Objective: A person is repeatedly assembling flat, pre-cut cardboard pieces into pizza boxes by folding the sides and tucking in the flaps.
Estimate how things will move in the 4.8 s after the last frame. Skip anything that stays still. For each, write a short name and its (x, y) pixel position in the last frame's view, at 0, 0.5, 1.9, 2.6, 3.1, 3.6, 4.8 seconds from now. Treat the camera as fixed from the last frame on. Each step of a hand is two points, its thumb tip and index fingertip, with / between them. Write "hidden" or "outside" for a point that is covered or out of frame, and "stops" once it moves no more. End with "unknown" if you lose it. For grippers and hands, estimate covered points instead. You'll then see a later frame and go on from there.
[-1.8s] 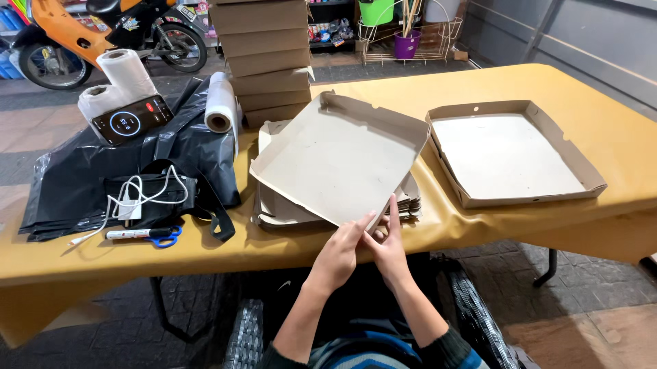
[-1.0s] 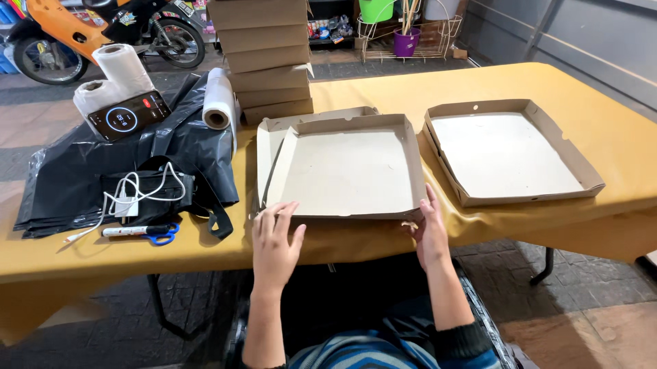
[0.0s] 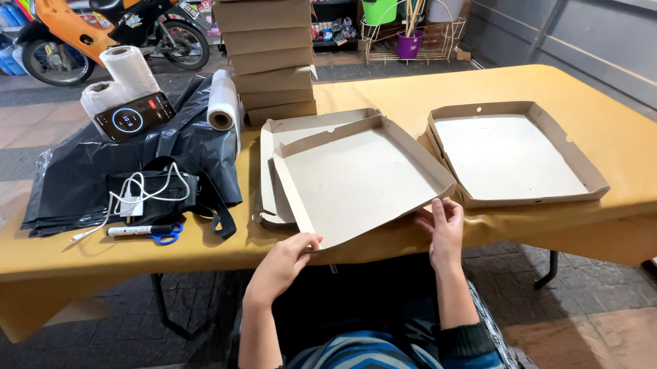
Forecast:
cardboard pizza box tray: (359, 182) (354, 179) (352, 159) (357, 166) (369, 176) (362, 183) (337, 176)
left hand: (310, 256)/(318, 252) (347, 252)/(360, 252) (351, 243)/(373, 228) (300, 239)/(298, 216) (306, 252)/(310, 247) (326, 258)/(328, 249) (361, 243)/(368, 234)
right hand: (437, 198)/(442, 203) (394, 213)/(421, 192) (381, 227)/(409, 204) (440, 210)/(439, 200) (464, 204)/(455, 195) (431, 203)/(455, 190) (372, 227)/(403, 199)

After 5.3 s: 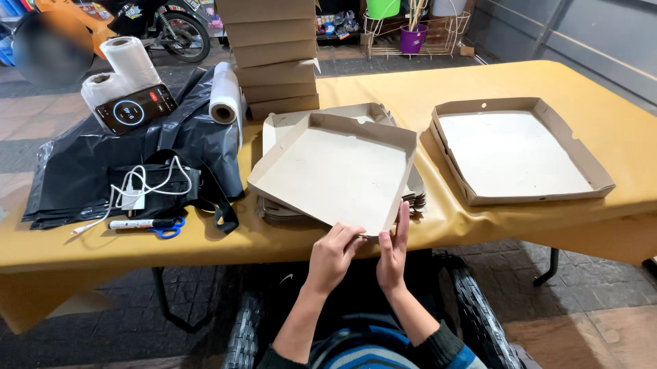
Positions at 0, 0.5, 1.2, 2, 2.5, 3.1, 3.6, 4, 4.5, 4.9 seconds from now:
cardboard pizza box tray: (337, 172) (336, 172) (335, 170) (333, 169) (347, 162) (366, 153) (472, 126) (530, 134) (522, 138) (523, 143)
left hand: (366, 239)/(367, 232) (374, 234)/(370, 232) (382, 227)/(375, 230) (378, 236)/(384, 227) (300, 211)/(291, 203) (298, 213)/(287, 205) (402, 192)/(385, 172) (468, 179)/(451, 155) (479, 183)/(464, 170) (484, 186)/(465, 174)
right hand: (385, 233)/(409, 205) (392, 232)/(411, 205) (393, 227)/(414, 204) (399, 222)/(410, 208) (423, 214)/(431, 204) (464, 198)/(463, 194) (586, 168)/(581, 169) outside/(651, 173) (628, 164)/(628, 156) (631, 170)/(645, 164)

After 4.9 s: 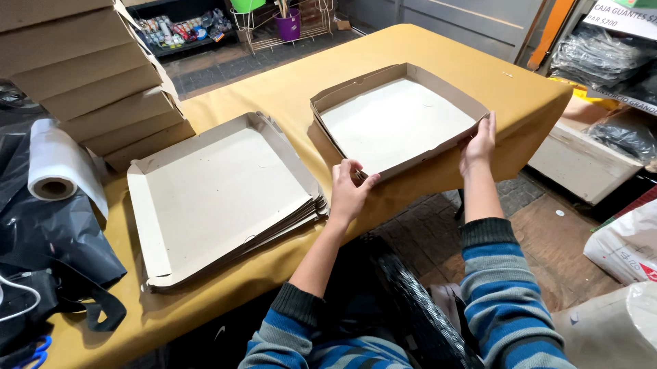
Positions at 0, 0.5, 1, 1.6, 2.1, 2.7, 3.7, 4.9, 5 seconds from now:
left hand: (378, 175)/(359, 168) (375, 175)/(360, 160) (369, 202)/(355, 171) (284, 225)/(282, 211) (228, 249)/(227, 231) (221, 237)/(230, 227) (209, 238)/(228, 222) (224, 240)/(241, 226) (224, 241)/(241, 226)
right hand: (487, 117)/(496, 107) (474, 127)/(500, 118) (461, 140)/(476, 129) (346, 147)/(342, 136) (295, 204)/(291, 194) (310, 193)/(307, 186) (303, 178)/(302, 173) (303, 190)/(307, 178) (304, 188)/(308, 176)

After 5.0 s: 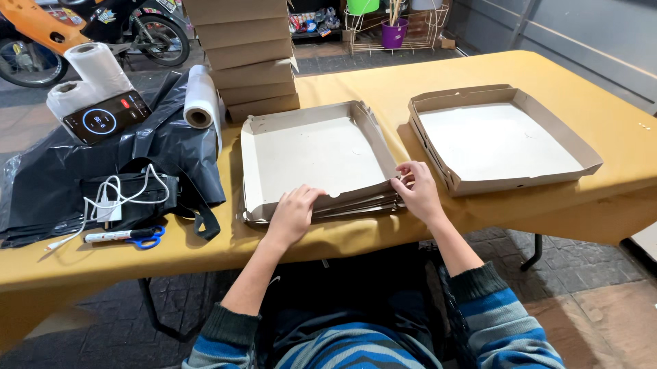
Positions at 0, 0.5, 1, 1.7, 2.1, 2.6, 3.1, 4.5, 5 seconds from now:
cardboard pizza box tray: (316, 157) (316, 158) (319, 161) (324, 155) (323, 154) (318, 148) (313, 148) (324, 144) (328, 140)
left hand: (310, 202)/(326, 195) (282, 223)/(286, 208) (269, 216)/(273, 218) (340, 229)/(343, 224) (350, 234)/(351, 225) (337, 212)/(341, 206) (348, 224)/(349, 213) (331, 212)/(352, 192) (324, 206)/(330, 184)
right hand: (393, 179)/(399, 169) (395, 180)/(402, 169) (400, 174)/(403, 167) (393, 177)/(398, 165) (375, 200)/(370, 183) (358, 194)/(364, 160) (348, 199)/(364, 163) (344, 201)/(370, 164) (374, 182)/(394, 149)

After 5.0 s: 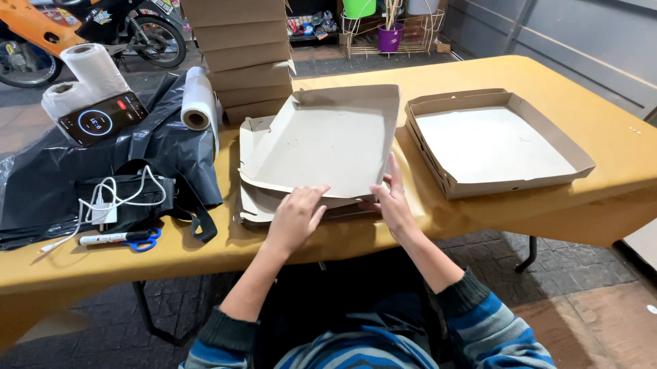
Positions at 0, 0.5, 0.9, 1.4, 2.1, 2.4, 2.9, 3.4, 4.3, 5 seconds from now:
cardboard pizza box tray: (326, 144) (347, 155) (345, 167) (331, 163) (297, 168) (295, 168) (295, 166) (300, 162) (352, 159) (336, 165)
left hand: (323, 209)/(329, 188) (285, 215)/(289, 207) (308, 238)/(304, 237) (344, 233)/(346, 232) (356, 221)/(365, 217) (356, 217)/(361, 213) (344, 219)/(364, 205) (345, 213)/(354, 191) (288, 223)/(289, 223) (333, 229)/(333, 227)
right hand: (373, 185)/(393, 153) (431, 159)/(429, 160) (440, 157)/(438, 166) (384, 179)/(400, 150) (364, 225)/(369, 170) (360, 220)/(365, 168) (353, 214)/(368, 169) (364, 191)/(380, 161) (440, 153)/(438, 154) (393, 172)/(401, 164)

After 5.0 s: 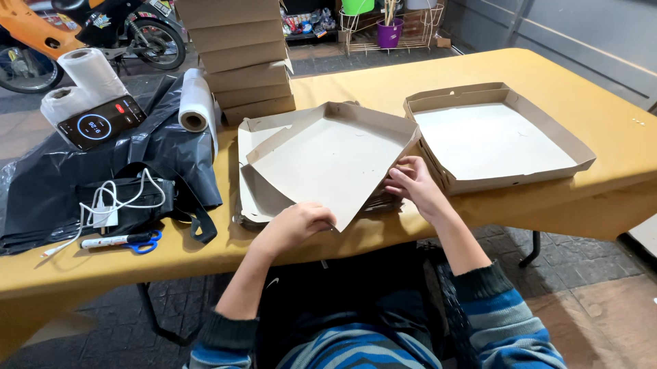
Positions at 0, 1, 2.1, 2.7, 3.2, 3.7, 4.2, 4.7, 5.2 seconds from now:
cardboard pizza box tray: (335, 163) (330, 145) (339, 142) (344, 127) (434, 126) (519, 135) (507, 137) (500, 135) (499, 132)
left hand: (332, 226)/(332, 225) (321, 210)/(343, 193) (316, 196)/(324, 182) (269, 170)/(263, 159) (360, 173)/(362, 166) (463, 166)/(451, 163) (468, 169)/(455, 170) (459, 169)/(438, 156) (457, 175)/(440, 158)
right hand: (392, 168)/(400, 160) (336, 217)/(365, 168) (371, 179)/(396, 149) (429, 153)/(426, 135) (541, 146)/(532, 132) (654, 144)/(631, 150) (627, 148)/(615, 152) (610, 150)/(613, 141) (597, 155)/(598, 145)

